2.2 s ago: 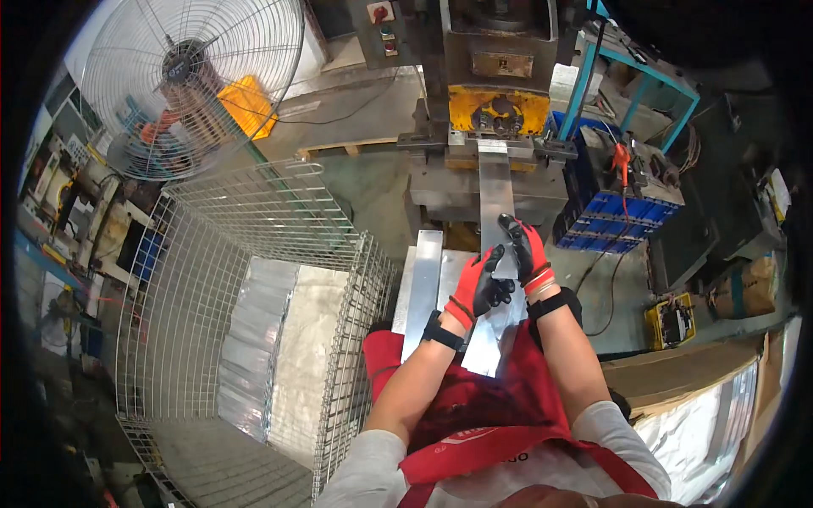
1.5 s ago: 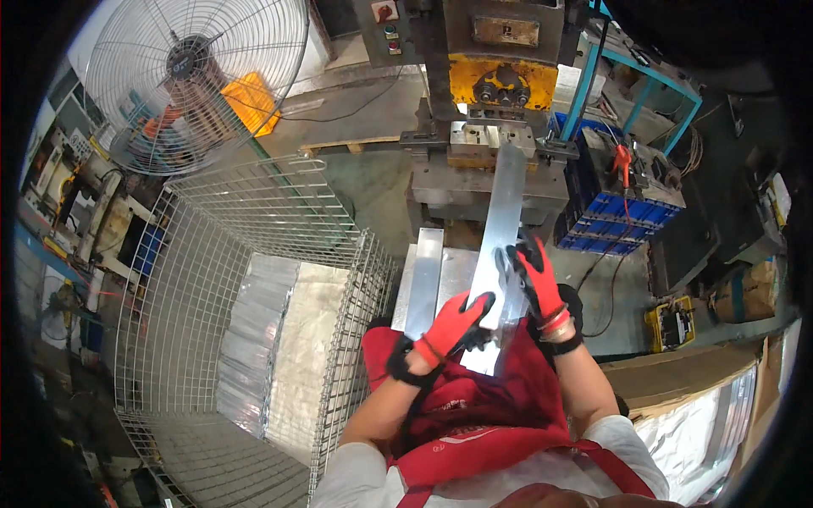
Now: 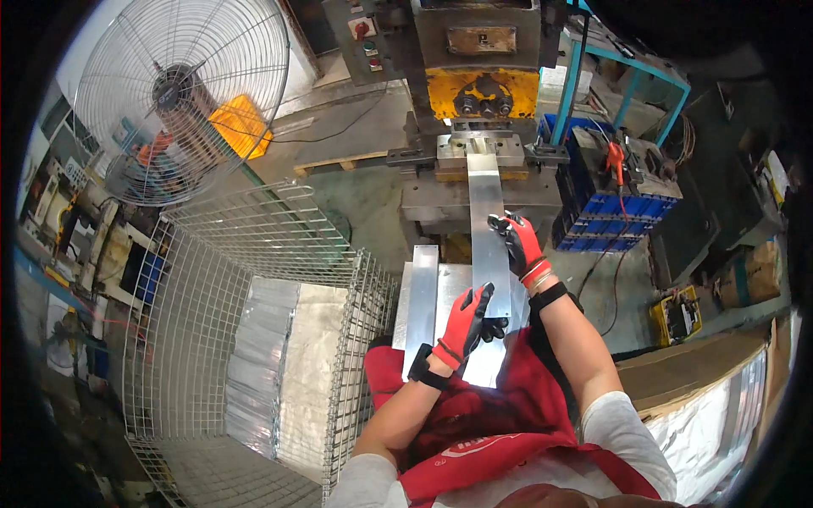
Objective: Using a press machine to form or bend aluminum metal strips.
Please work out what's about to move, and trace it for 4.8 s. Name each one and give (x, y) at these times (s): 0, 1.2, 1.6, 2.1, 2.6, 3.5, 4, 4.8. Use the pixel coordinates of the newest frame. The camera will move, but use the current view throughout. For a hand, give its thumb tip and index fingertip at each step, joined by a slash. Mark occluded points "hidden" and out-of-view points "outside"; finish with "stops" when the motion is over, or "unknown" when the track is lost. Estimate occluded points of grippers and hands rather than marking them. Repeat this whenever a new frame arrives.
flat aluminum strip: (488, 232) (488, 217) (489, 215) (489, 215) (505, 236) (432, 296) (424, 299) (421, 307)
flat aluminum strip: (495, 340) (495, 340) (495, 340) (495, 340) (495, 340) (495, 340) (495, 340) (494, 310)
left hand: (488, 286)/(490, 293) (488, 261)/(492, 266) (485, 258)/(491, 267) (488, 262)/(496, 266) (504, 304)/(506, 296) (452, 370)/(418, 351) (440, 356)/(406, 336) (497, 376)/(470, 337)
right hand: (499, 219)/(495, 223) (502, 236)/(492, 233) (503, 237)/(493, 231) (502, 233)/(493, 231) (525, 261)/(512, 246) (517, 308)/(504, 301) (525, 309)/(511, 305) (532, 307)/(522, 301)

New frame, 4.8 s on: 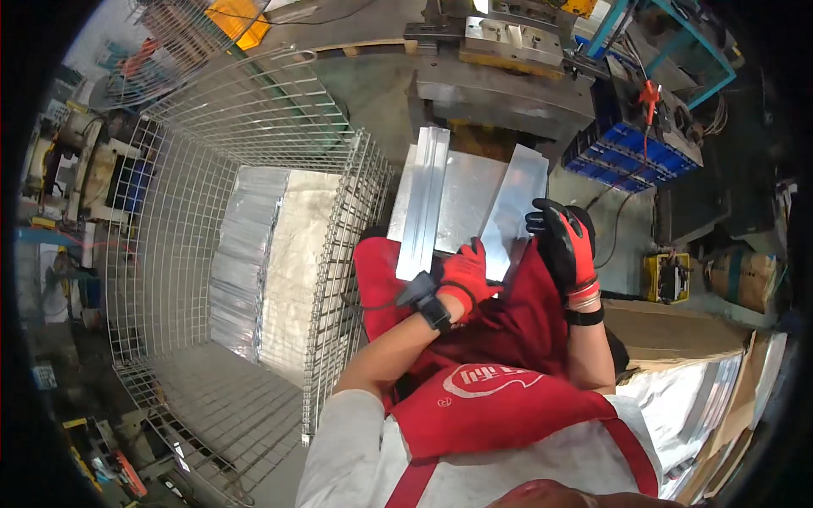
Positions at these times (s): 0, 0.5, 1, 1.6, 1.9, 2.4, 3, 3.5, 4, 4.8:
flat aluminum strip: (512, 211) (520, 219) (537, 173) (531, 124) (531, 108) (533, 105) (533, 104) (532, 98) (536, 93) (535, 129)
left hand: (496, 286)/(473, 238) (497, 270)/(484, 251) (501, 233)/(500, 230) (516, 173)/(528, 191) (509, 163)/(526, 180) (514, 164)/(526, 179) (514, 162)/(525, 182) (509, 170)/(515, 182) (511, 168)/(518, 180) (509, 206)/(519, 221)
right hand: (551, 217)/(540, 208) (554, 217)/(543, 208) (533, 186)/(514, 174) (531, 138)/(514, 124) (526, 122)/(511, 111) (526, 152)/(517, 133) (524, 150)/(514, 136) (522, 158)/(515, 138) (527, 158)/(518, 138) (522, 179)/(512, 170)

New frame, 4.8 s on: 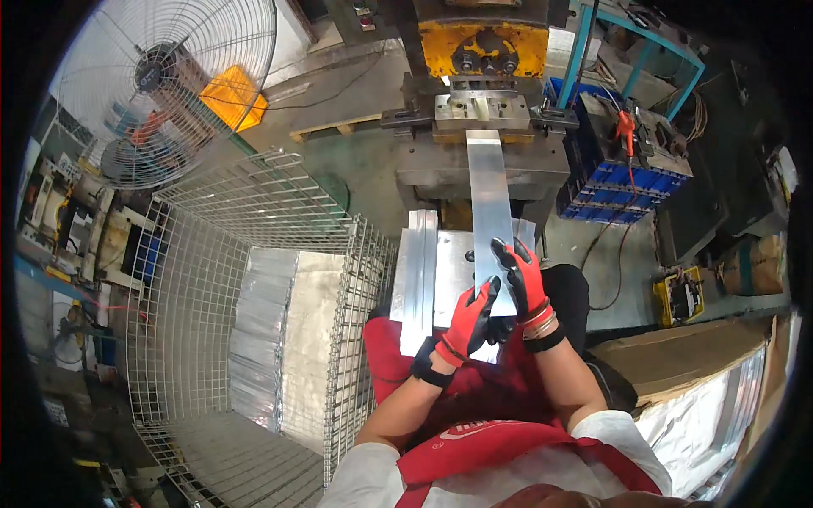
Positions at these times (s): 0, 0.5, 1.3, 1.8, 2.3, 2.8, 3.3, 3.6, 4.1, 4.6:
flat aluminum strip: (492, 220) (491, 181) (493, 185) (501, 222) (531, 239) (521, 200) (521, 184) (513, 174) (505, 175) (506, 188)
left hand: (492, 281)/(506, 292) (490, 232)/(505, 238) (495, 234)/(506, 241) (498, 327)/(484, 295) (532, 374)/(509, 310) (541, 305)/(512, 257) (542, 294)/(529, 248) (538, 288)/(524, 241) (525, 287)/(518, 244) (510, 271)/(517, 268)
right hand: (504, 251)/(494, 243) (504, 217)/(494, 199) (505, 211)/(498, 202) (510, 271)/(507, 238) (547, 260)/(515, 243) (539, 216)/(535, 219) (531, 203)/(528, 208) (532, 201)/(529, 207) (526, 196)/(524, 200) (521, 207)/(516, 199)

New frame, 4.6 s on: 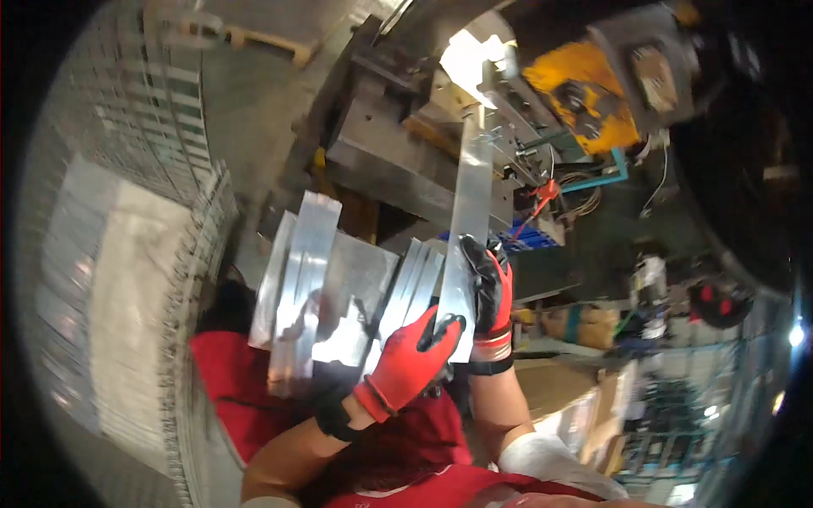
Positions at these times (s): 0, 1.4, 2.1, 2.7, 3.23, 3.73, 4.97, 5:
flat aluminum strip: (467, 229) (454, 223) (456, 223) (450, 220) (450, 219) (456, 223) (456, 293) (456, 302)
left hand: (452, 332)/(451, 324) (438, 297)/(429, 307) (440, 291)/(428, 297) (423, 293)/(420, 298) (433, 292)/(428, 293) (431, 288)/(432, 294) (389, 400)/(388, 380) (386, 404)/(385, 384)
right hand: (476, 256)/(468, 242) (451, 239)/(434, 235) (453, 233)/(440, 238) (455, 237)/(442, 243) (450, 231)/(435, 231) (457, 273)/(444, 252) (466, 362)/(483, 328) (470, 359)/(492, 316)

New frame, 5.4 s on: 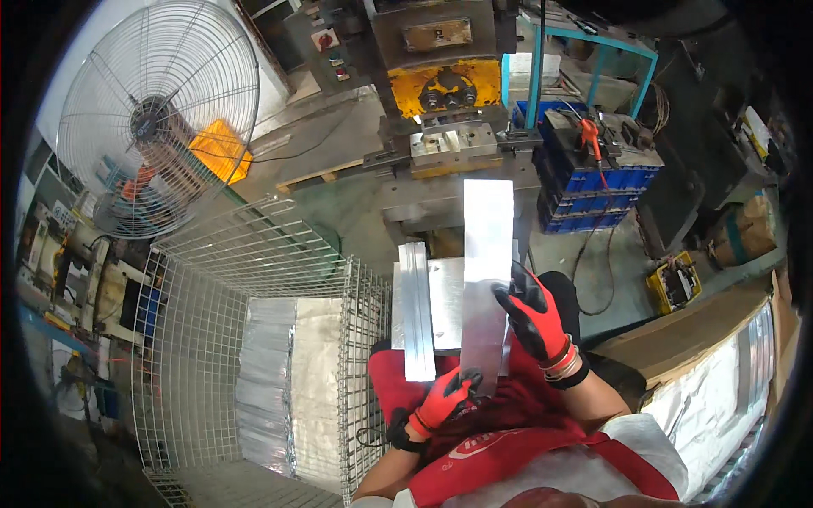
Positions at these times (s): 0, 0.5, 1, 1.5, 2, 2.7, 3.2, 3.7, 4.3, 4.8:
flat aluminum strip: (486, 286) (491, 289) (484, 247) (466, 210) (470, 211) (470, 211) (472, 214) (472, 211) (476, 225) (479, 236)
left hand: (472, 382)/(476, 368) (473, 384)/(481, 375) (484, 343)/(483, 320) (477, 287)/(475, 262) (500, 293)/(485, 253) (485, 260)/(490, 251) (490, 266)/(487, 251) (480, 284)/(495, 290) (485, 329)/(480, 308) (483, 351)/(481, 340)
right hand: (503, 296)/(504, 262) (516, 300)/(505, 280) (493, 252)/(486, 235) (469, 201)/(468, 204) (475, 199)/(476, 205) (472, 196)/(474, 202) (477, 204)/(475, 214) (493, 255)/(486, 235) (490, 263)/(486, 252) (493, 258)/(485, 260)

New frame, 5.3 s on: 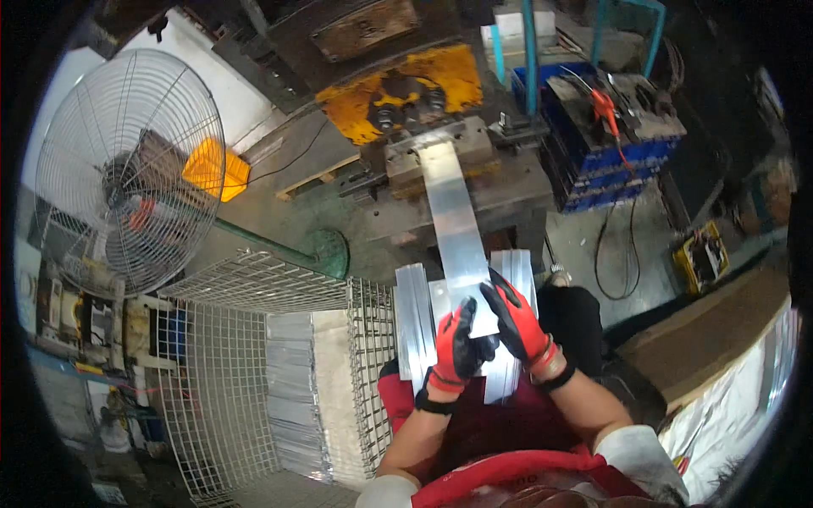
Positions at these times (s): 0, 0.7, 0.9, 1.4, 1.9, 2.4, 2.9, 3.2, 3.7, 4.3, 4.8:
flat aluminum strip: (459, 236) (462, 236) (463, 236) (461, 239) (463, 236) (463, 236) (469, 243) (471, 304) (460, 313) (469, 256) (465, 241)
left hand: (472, 313)/(487, 306) (483, 306)/(489, 291) (476, 296)/(491, 294) (473, 294)/(488, 295) (474, 292)/(490, 296) (476, 294)/(492, 298) (484, 316)/(499, 316) (464, 400)/(457, 385) (392, 394)/(350, 361) (481, 327)/(498, 320) (479, 305)/(494, 308)
right hand: (491, 310)/(481, 281) (487, 297)/(483, 268) (488, 293)/(485, 270) (489, 296)/(485, 272) (493, 275)/(487, 277) (492, 271)/(490, 283) (502, 287)/(494, 293) (514, 357)/(534, 300) (516, 344)/(514, 326) (485, 242)/(493, 255) (489, 267)/(472, 252)

